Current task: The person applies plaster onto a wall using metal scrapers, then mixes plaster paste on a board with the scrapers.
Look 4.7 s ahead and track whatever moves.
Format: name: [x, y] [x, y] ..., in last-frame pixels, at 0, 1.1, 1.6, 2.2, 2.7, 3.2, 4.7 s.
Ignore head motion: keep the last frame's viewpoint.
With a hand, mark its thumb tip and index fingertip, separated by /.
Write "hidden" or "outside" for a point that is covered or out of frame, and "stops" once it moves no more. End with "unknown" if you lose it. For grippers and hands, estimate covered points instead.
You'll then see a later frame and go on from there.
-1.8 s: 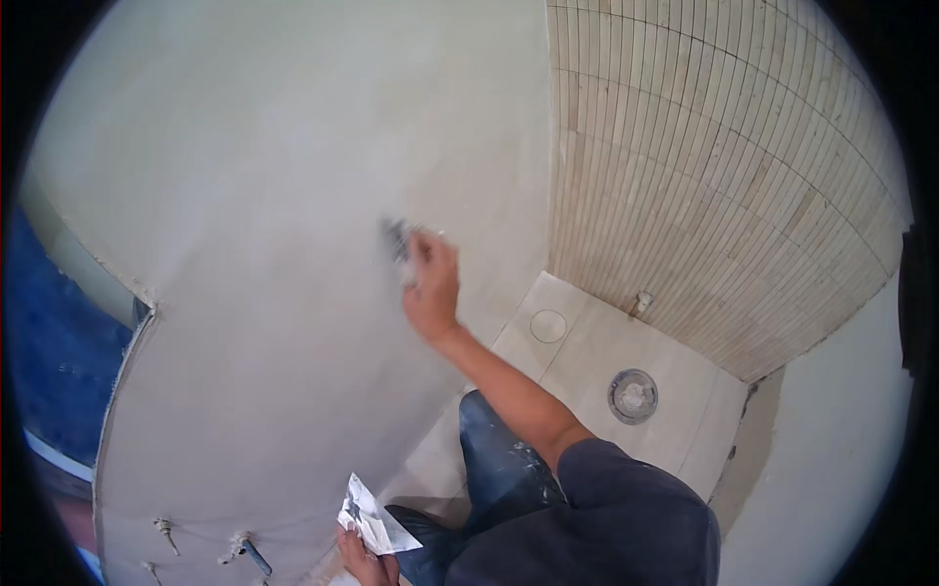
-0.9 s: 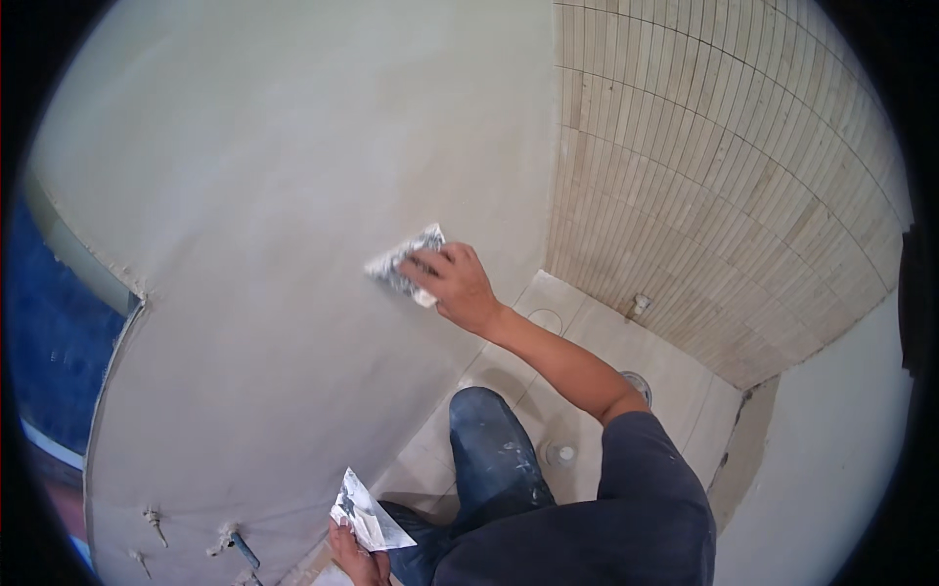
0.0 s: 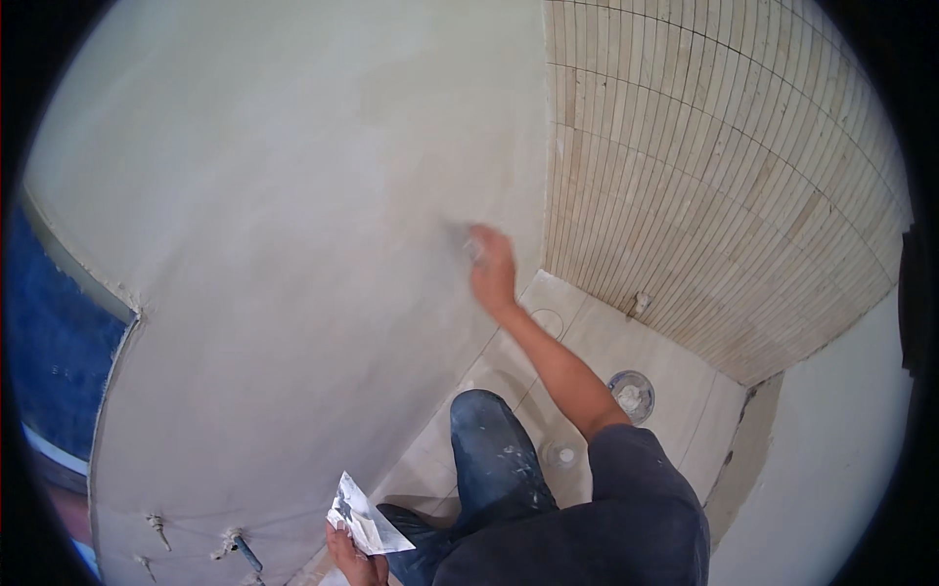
plaster-smeared metal scraper: [464, 239] [445, 256] [531, 214] [517, 225] [477, 271] [460, 304] [542, 192]
right hand: [479, 254]/[469, 226] [459, 278]/[451, 238] [526, 219]/[532, 205] [523, 201]/[513, 207] [480, 273]/[480, 251] [451, 303]/[455, 280] [537, 189]/[536, 186]

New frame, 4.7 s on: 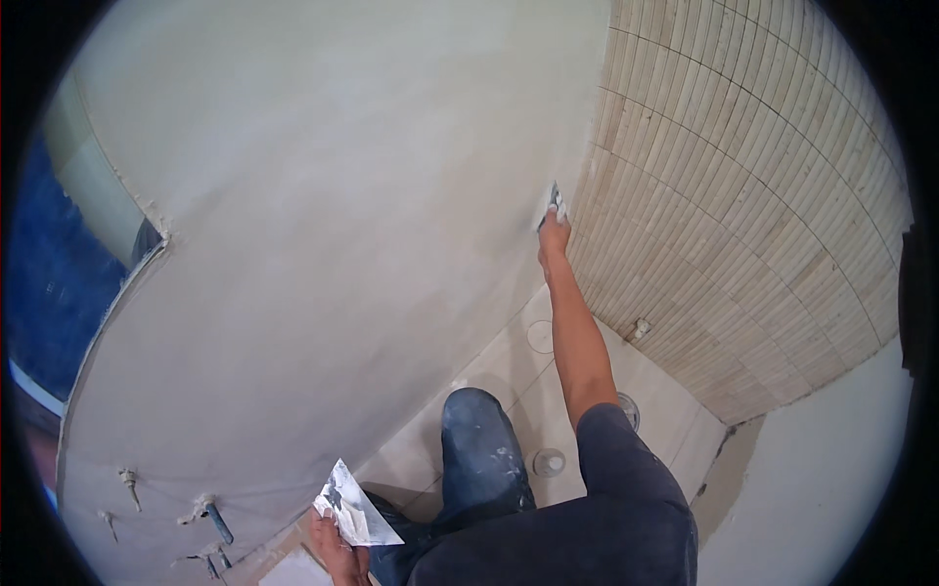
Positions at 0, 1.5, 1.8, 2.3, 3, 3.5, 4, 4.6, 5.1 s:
plaster-smeared metal scraper: [555, 205] [558, 207] [511, 230] [435, 357] [362, 447] [371, 490] [396, 507] [375, 503] [369, 516]
wide metal scraper with plaster: [351, 510] [353, 510] [350, 519] [366, 450] [330, 490] [332, 482] [343, 476] [347, 513] [356, 523]
left hand: [325, 507]/[326, 486] [325, 505]/[327, 484] [321, 519]/[322, 496] [339, 459]/[340, 441] [295, 493]/[303, 482] [304, 472]/[298, 464] [323, 472]/[317, 468] [326, 520]/[329, 509] [330, 512]/[337, 500]
right hand: [551, 201]/[549, 199] [553, 210]/[557, 206] [505, 234]/[514, 216] [441, 376]/[431, 358] [413, 442]/[349, 449] [388, 489]/[349, 488] [402, 507]/[389, 500] [408, 505]/[362, 510] [399, 514]/[375, 535]

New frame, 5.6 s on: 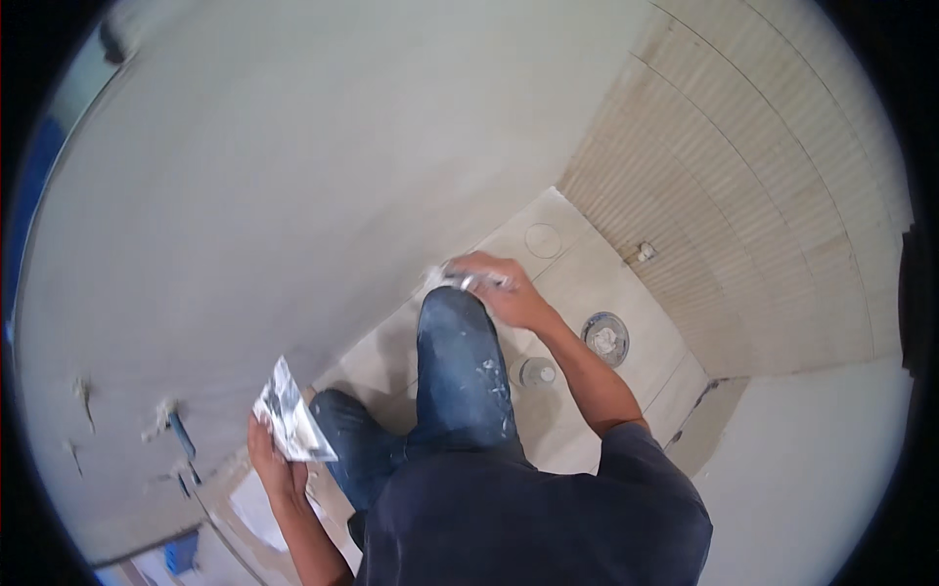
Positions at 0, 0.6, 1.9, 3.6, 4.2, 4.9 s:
plaster-smeared metal scraper: [462, 278] [558, 131] [455, 175] [437, 206] [460, 190] [460, 190]
left hand: [260, 416]/[266, 394] [258, 401]/[272, 383] [267, 408]/[271, 387] [269, 405]/[274, 381] [265, 410]/[271, 385] [273, 402]/[280, 379]
right hand: [465, 283]/[448, 265] [555, 133]/[562, 119] [461, 195]/[464, 158] [446, 214]/[452, 183] [469, 189]/[483, 168] [458, 200]/[470, 182]

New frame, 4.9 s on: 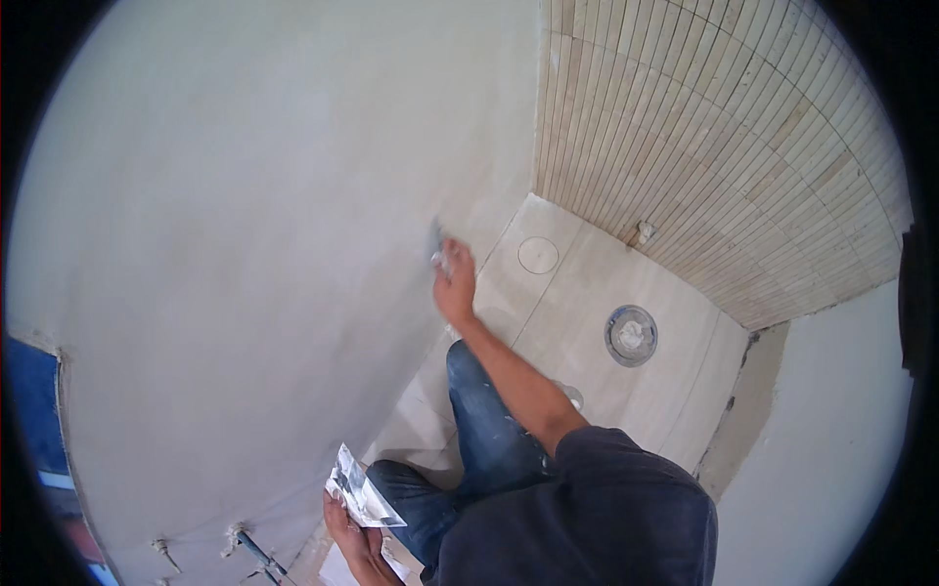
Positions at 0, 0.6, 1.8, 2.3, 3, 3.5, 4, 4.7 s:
plaster-smeared metal scraper: [439, 248] [497, 194] [501, 230] [422, 328] [394, 441] [368, 492] [353, 501] [437, 48]
wide metal scraper with plaster: [358, 494] [361, 494] [368, 487] [368, 477] [351, 487] [348, 492] [337, 489] [338, 512]
left hand: [334, 492]/[334, 471] [337, 495]/[337, 474] [343, 486]/[345, 467] [347, 479]/[348, 461] [336, 498]/[332, 478] [315, 486]/[314, 467] [310, 488]/[310, 468] [314, 523]/[308, 506]
right hand: [440, 258]/[445, 236] [493, 203]/[499, 184] [499, 231]/[497, 224] [438, 320]/[425, 314] [442, 443]/[393, 456] [404, 495]/[380, 515] [397, 506]/[373, 524] [437, 65]/[428, 69]

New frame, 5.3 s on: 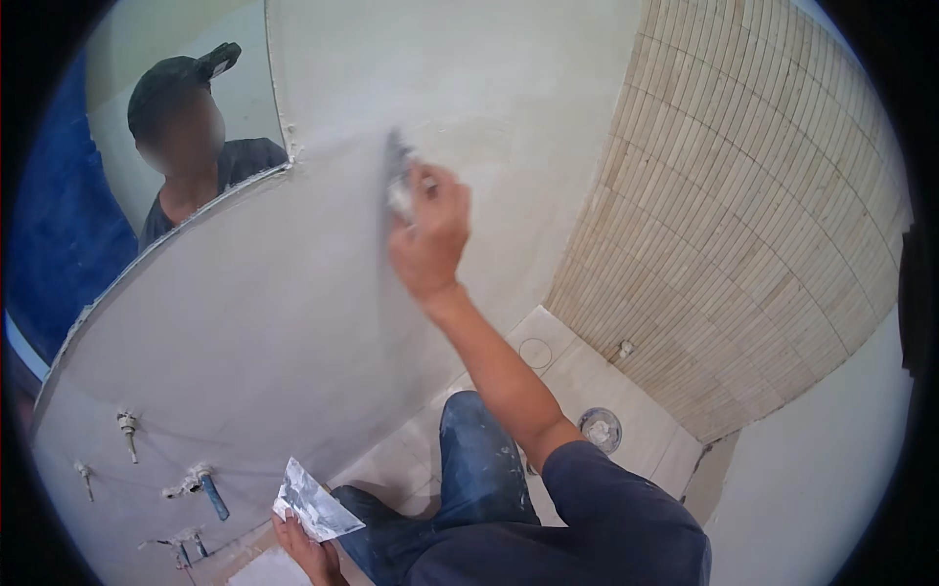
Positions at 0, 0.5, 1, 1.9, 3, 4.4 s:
plaster-smeared metal scraper: [402, 176] [528, 138] [426, 159] [354, 207] [363, 245] [524, 164]
wide metal scraper with plaster: [311, 504] [327, 502] [332, 496] [331, 501] [333, 500] [346, 497]
left hand: [287, 509]/[284, 493] [299, 505]/[296, 488] [303, 500]/[300, 484] [302, 505]/[296, 486] [305, 502]/[304, 486] [318, 499]/[314, 481]
right hand: [418, 206]/[419, 161] [522, 140]/[524, 142] [453, 174]/[418, 146] [395, 224]/[363, 182] [414, 245]/[366, 215] [517, 180]/[520, 160]

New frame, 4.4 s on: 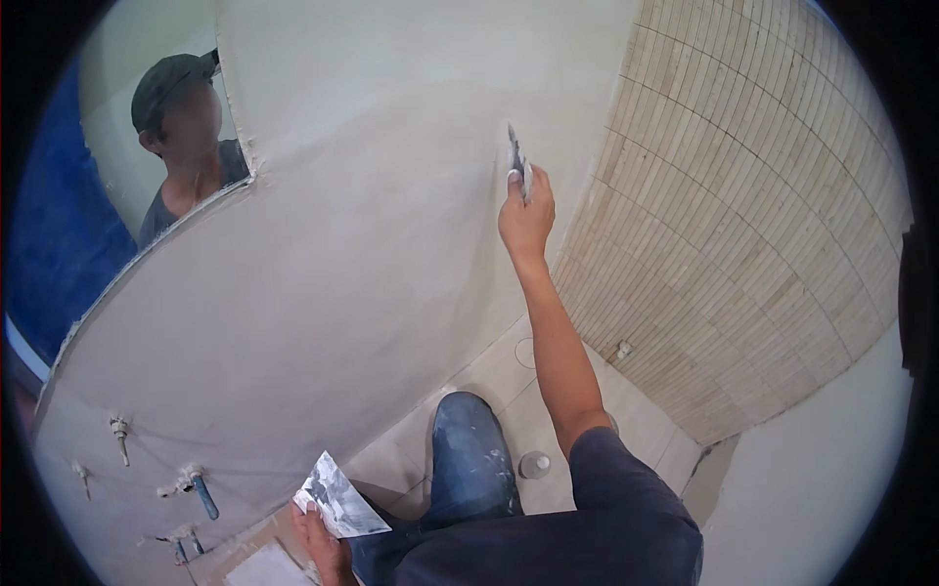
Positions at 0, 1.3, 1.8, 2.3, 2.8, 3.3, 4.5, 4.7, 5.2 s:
plaster-smeared metal scraper: [518, 161] [457, 186] [527, 192] [384, 296] [416, 369] [443, 310] [456, 224] [372, 300] [398, 308]
wide metal scraper with plaster: [336, 500] [327, 504] [331, 501] [347, 443] [337, 417] [217, 430] [301, 488] stops
left hand: [308, 501]/[305, 483] [301, 505]/[300, 489] [304, 505]/[298, 484] [325, 447]/[328, 429] [308, 420]/[309, 402] [236, 450]/[206, 446] [276, 500]/[274, 484] [279, 494]/[277, 480] [286, 497]/[280, 482]
right hand: [510, 178]/[513, 157] [467, 216]/[453, 175] [509, 207]/[512, 199] [393, 306]/[374, 269] [436, 391]/[411, 382] [452, 318]/[437, 298] [449, 245]/[460, 220] [406, 313]/[392, 279] [423, 316]/[420, 284]

